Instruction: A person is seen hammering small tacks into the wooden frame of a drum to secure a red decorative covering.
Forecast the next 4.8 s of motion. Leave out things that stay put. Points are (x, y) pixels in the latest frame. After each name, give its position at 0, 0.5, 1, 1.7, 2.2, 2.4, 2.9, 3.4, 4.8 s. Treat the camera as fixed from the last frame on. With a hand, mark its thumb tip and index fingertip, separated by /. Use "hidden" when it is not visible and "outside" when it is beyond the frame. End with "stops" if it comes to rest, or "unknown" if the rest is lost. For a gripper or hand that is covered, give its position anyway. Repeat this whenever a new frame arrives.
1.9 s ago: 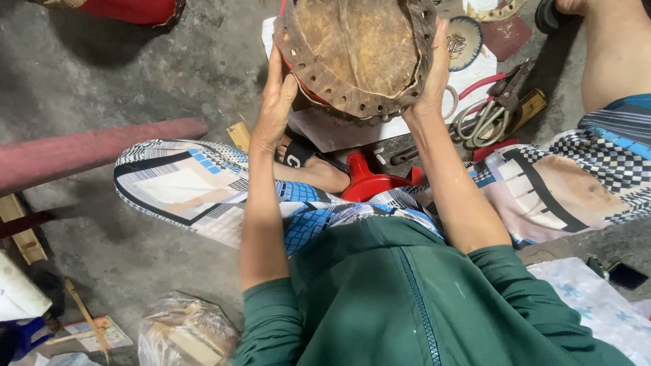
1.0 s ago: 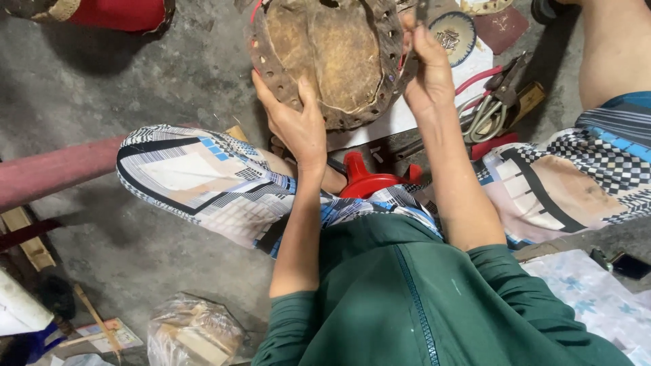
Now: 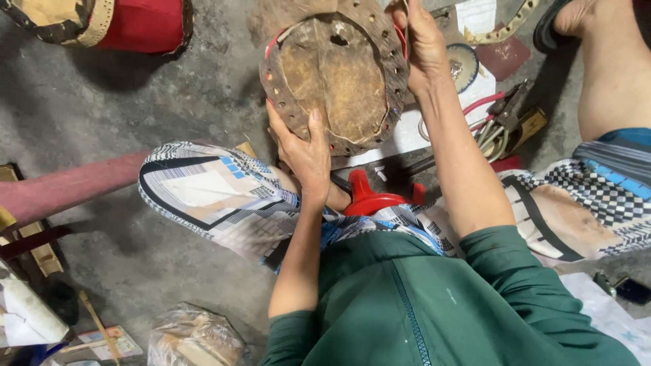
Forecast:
red drum with hide head: (334, 83) (330, 83) (329, 87) (346, 91) stops
brown perforated leather ring: (332, 67) (328, 66) (326, 68) (341, 71) (346, 77) stops
left hand: (315, 116)/(269, 102) (315, 115)/(268, 102) (318, 117)/(264, 105) (319, 110)/(273, 84) (318, 109)/(274, 78) (316, 108)/(276, 78) (256, 22)/(268, 28) (271, 21)/(267, 33) (288, 34)/(269, 21)
right hand: (412, 2)/(399, 6) outside outside (396, 19)/(396, 9) (394, 33)/(401, 21) (394, 32)/(401, 19) (396, 29)/(402, 15) (394, 28)/(401, 13) (389, 24)/(397, 8)

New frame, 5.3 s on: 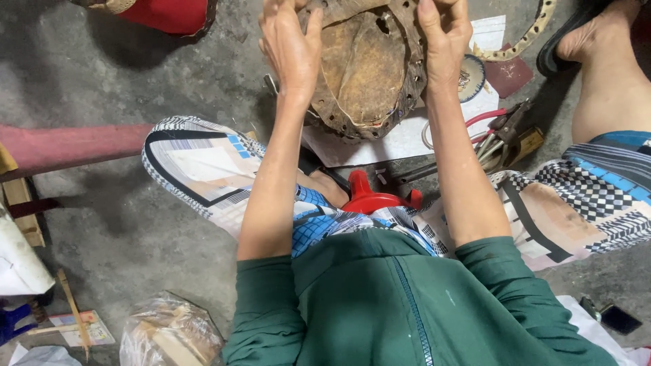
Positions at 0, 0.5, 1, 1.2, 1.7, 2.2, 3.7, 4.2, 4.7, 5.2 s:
left hand: (318, 13)/(308, 6) (314, 15)/(301, 7) (314, 20)/(301, 9) (315, 25)/(304, 7) (318, 31)/(304, 12) (311, 31)/(309, 9) (317, 21)/(302, 2) (303, 21)/(305, 0) (303, 28)/(301, 6) (307, 33)/(305, 10)
right hand: (420, 5)/outside (428, 6)/outside (411, 17)/outside (414, 19)/(412, 1) (419, 21)/(417, 3) (421, 21)/(417, 5) (427, 39)/(429, 30) (397, 28)/outside (390, 26)/outside (387, 31)/outside

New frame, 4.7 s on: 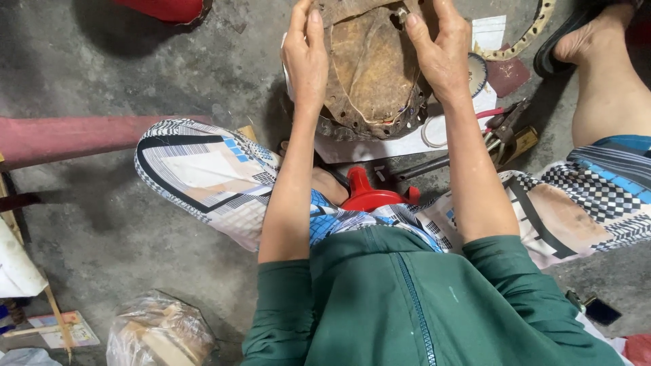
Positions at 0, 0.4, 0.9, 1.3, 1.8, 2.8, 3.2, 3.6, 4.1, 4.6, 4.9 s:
left hand: (313, 18)/outside (316, 24)/outside (313, 15)/outside (323, 27)/outside (319, 30)/(312, 3) (309, 4)/outside outside (313, 8)/outside outside (315, 3)/(307, 22) outside/(308, 17)
right hand: (405, 18)/outside (402, 23)/outside outside (341, 18)/outside (338, 19)/outside outside outside (419, 7)/outside stops

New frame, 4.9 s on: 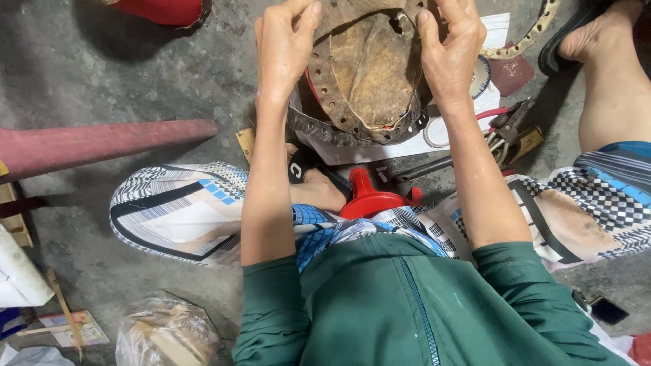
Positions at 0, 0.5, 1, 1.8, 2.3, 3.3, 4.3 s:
left hand: (315, 6)/(310, 24) (310, 11)/(317, 12) (310, 11)/outside (307, 14)/(311, 15) (326, 24)/(313, 24) (311, 50)/(300, 29) (311, 49)/(296, 16)
right hand: (422, 14)/outside (421, 11)/outside (420, 11)/outside (420, 10)/outside (418, 13)/outside (326, 46)/(312, 11) outside

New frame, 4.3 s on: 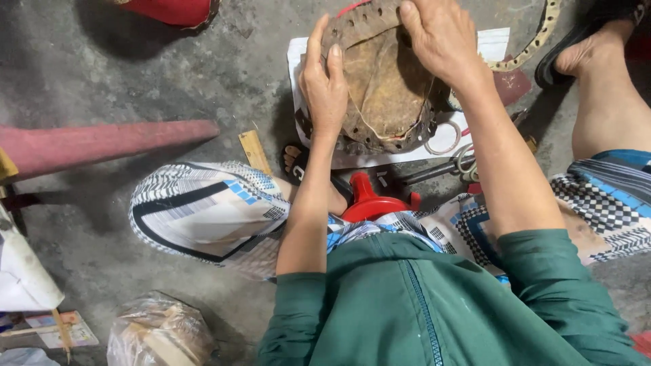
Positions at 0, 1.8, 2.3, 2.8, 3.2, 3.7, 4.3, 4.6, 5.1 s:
dark perforated metal clamp band: (375, 107) (375, 107) (375, 107) (377, 100) (377, 97) (381, 99) (386, 93) (379, 82) (379, 70)
left hand: (333, 53)/(321, 20) (335, 44)/(321, 10) (280, 117)/(244, 101) (304, 103)/(293, 76) (303, 98)/(296, 73) (305, 94)/(302, 68) (300, 86)/(288, 66) (288, 85)/(278, 62) (294, 67)/(290, 42)
right hand: (406, 7)/(409, 6) (402, 57)/(418, 5) unknown

